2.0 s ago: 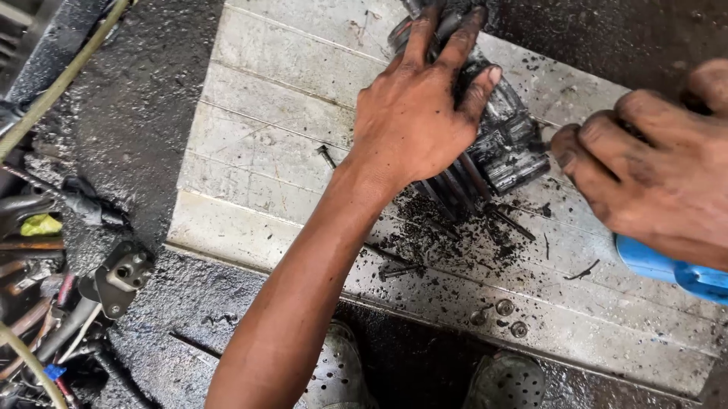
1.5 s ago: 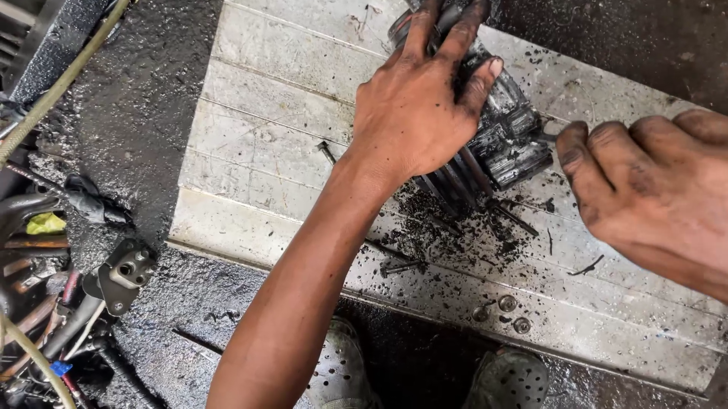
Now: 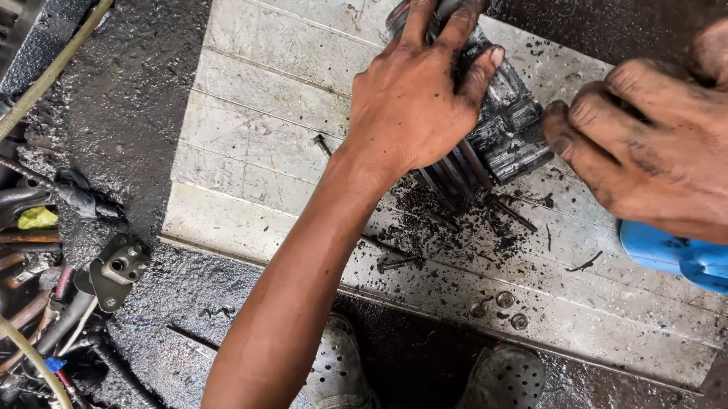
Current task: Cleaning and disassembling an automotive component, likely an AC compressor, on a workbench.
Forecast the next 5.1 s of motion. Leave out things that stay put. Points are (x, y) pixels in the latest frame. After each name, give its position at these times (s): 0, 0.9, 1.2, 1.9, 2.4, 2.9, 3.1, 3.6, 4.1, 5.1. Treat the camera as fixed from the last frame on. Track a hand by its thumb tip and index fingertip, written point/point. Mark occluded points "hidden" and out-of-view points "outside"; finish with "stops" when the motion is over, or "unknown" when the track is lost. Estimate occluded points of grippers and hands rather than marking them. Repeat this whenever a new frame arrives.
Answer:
greasy pump housing with black pulley: (478, 114) (484, 116) (482, 115) (475, 117) (474, 117) (494, 112) (490, 114) (503, 117) (512, 102) (501, 156)
flat metal scraper blade: hidden (555, 134) (543, 118) (540, 133) (529, 159) (480, 191) (497, 168) (485, 180) (544, 153) (550, 220)
left hand: (489, 62)/(474, 1) (489, 65)/(475, 3) (489, 65)/(477, 0) (478, 65)/outside (486, 58)/outside (503, 45)/outside (499, 45)/outside (505, 41)/(506, 1) (503, 174)/(496, 89) (476, 235)/(484, 124)
right hand: (618, 155)/(581, 113) (631, 155)/(576, 109) (608, 123)/(560, 97) (588, 139)/(545, 123) (549, 195)/(530, 175) (490, 195)/(488, 174) (489, 189)/(487, 172) (487, 196)/(479, 176) (523, 159)/(548, 126) (482, 218)/(493, 182)

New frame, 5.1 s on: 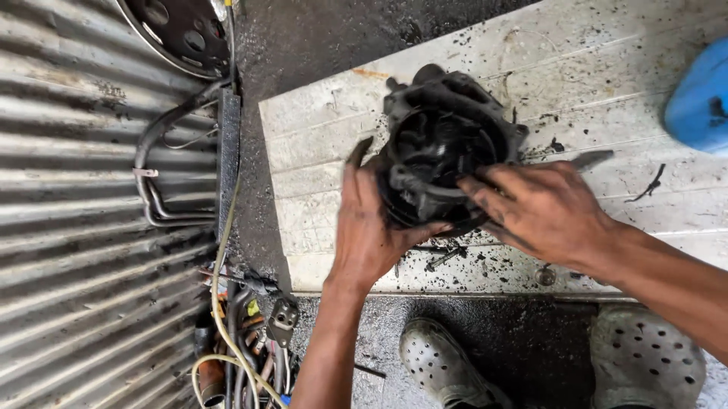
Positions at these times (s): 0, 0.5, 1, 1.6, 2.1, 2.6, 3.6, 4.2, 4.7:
greasy pump housing with black pulley: (444, 153) (417, 156) (445, 160) (458, 169) (457, 167) (456, 166) (435, 172) (439, 174) (443, 168)
flat metal scraper blade: (557, 170) (565, 116) (522, 177) (525, 257) (523, 255) (523, 246) (504, 241) (497, 202) (486, 209)
left hand: (445, 230)/(385, 156) (448, 207)/(416, 139) (477, 105)/(452, 100) (449, 119)/(432, 129) (444, 118)/(427, 127) (441, 116)/(424, 129) (401, 113)/(398, 134) (410, 112)/(400, 130) (423, 114)/(412, 135)
right hand: (480, 203)/(467, 170) (495, 156)/(447, 155) (514, 195)/(515, 171) (493, 192)/(490, 229) (500, 188)/(493, 232) (502, 183)/(491, 228) (483, 178)/(471, 218) (476, 180)/(481, 213) (473, 197)/(473, 218)

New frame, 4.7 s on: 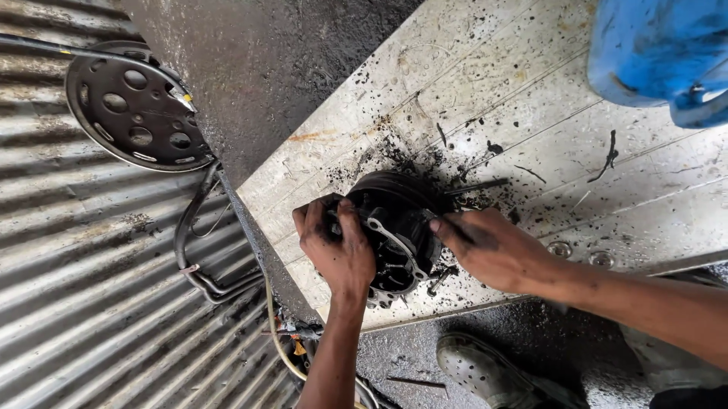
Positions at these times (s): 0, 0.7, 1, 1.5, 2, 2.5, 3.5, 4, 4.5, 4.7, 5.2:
flat metal scraper blade: (466, 236) (459, 252) (459, 238) (485, 232) (462, 243) (462, 251) (463, 253) (473, 256) (462, 256) (461, 259) (463, 251)
left hand: (344, 201)/(351, 212) (355, 205)/(349, 206) (356, 204)/(346, 208) (364, 208)/(351, 203) (378, 219)/(368, 201) (389, 223)/(383, 204) stops
right hand: (443, 234)/(461, 244) (436, 242)/(456, 269) (436, 242)/(448, 266) (442, 224)/(455, 237) (448, 246)/(479, 265) (445, 264)/(449, 260) (448, 271)/(457, 273) (457, 267)/(464, 274) (446, 271)/(474, 287) (456, 273)/(476, 284) (448, 266)/(479, 285)

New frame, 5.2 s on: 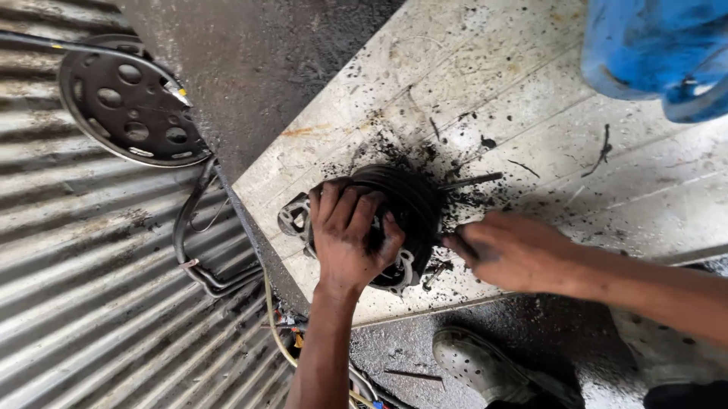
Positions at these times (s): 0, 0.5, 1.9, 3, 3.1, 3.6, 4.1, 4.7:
flat metal scraper blade: (464, 243) (467, 256) (535, 239) (523, 256) (517, 251) (532, 248) (563, 221) (565, 238)
left hand: (386, 215)/(379, 194) (386, 212)/(380, 194) (386, 212)/(382, 195) (361, 198)/(365, 190) (356, 197)/(365, 188) (351, 201)/(359, 181) (351, 203)/(359, 183) (344, 185)/(342, 193)
right hand: (449, 259)/(481, 277) (447, 262)/(450, 267) (461, 256)/(467, 245) (459, 262)/(456, 252) (462, 262)/(459, 252) (459, 252)/(450, 237) (471, 228)/(442, 200) (490, 269)/(452, 224)

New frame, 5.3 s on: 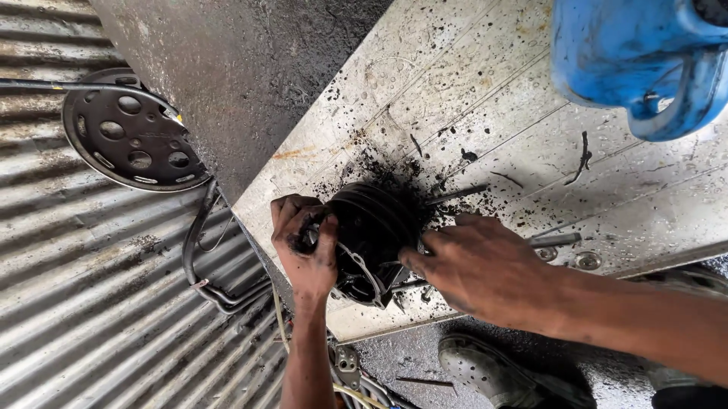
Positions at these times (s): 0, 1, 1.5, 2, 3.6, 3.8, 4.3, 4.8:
greasy pump housing with black pulley: (362, 241) (336, 278) (333, 284) (332, 291) (328, 300) (328, 298) (308, 303) (308, 305)
flat metal scraper blade: (512, 245) (454, 229) (450, 273) (458, 296) (459, 301) (473, 292) (567, 237) (461, 262)
left hand: (336, 216)/(333, 216) (309, 286)/(311, 274) (303, 299)/(312, 284) (306, 308)/(311, 288) (307, 321)/(298, 311) (310, 326)/(305, 313) (308, 328)/(305, 318) (318, 325)/(305, 321)
right hand: (447, 267)/(406, 242) (505, 270)/(476, 235) (506, 289)/(461, 261) (506, 330)/(464, 283) (531, 306)/(496, 262) (537, 313)/(502, 263) (630, 241)/(615, 204) (502, 305)/(475, 273)

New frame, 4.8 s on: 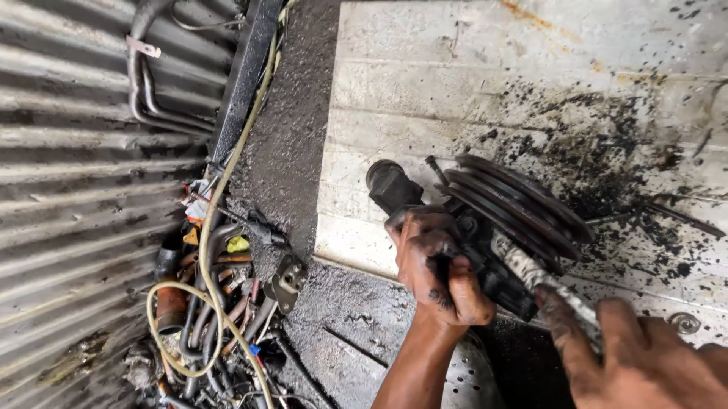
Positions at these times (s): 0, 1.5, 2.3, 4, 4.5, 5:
greasy pump housing with black pulley: (480, 229) (482, 233) (473, 226) (466, 231) (468, 227) (464, 234)
flat metal scraper blade: (552, 290) (578, 300) (566, 265) (589, 270) (639, 252) (443, 142)
left hand: (467, 261)/(451, 244) (462, 268)/(438, 255) (457, 259)/(436, 242) (460, 255)/(442, 241) (457, 262)/(438, 249) (456, 269)/(437, 254)
right hand: (577, 355)/(566, 310) (615, 361)/(571, 316) (645, 348)/(560, 273) (629, 270)/(632, 266) outside (421, 185)/(429, 155)

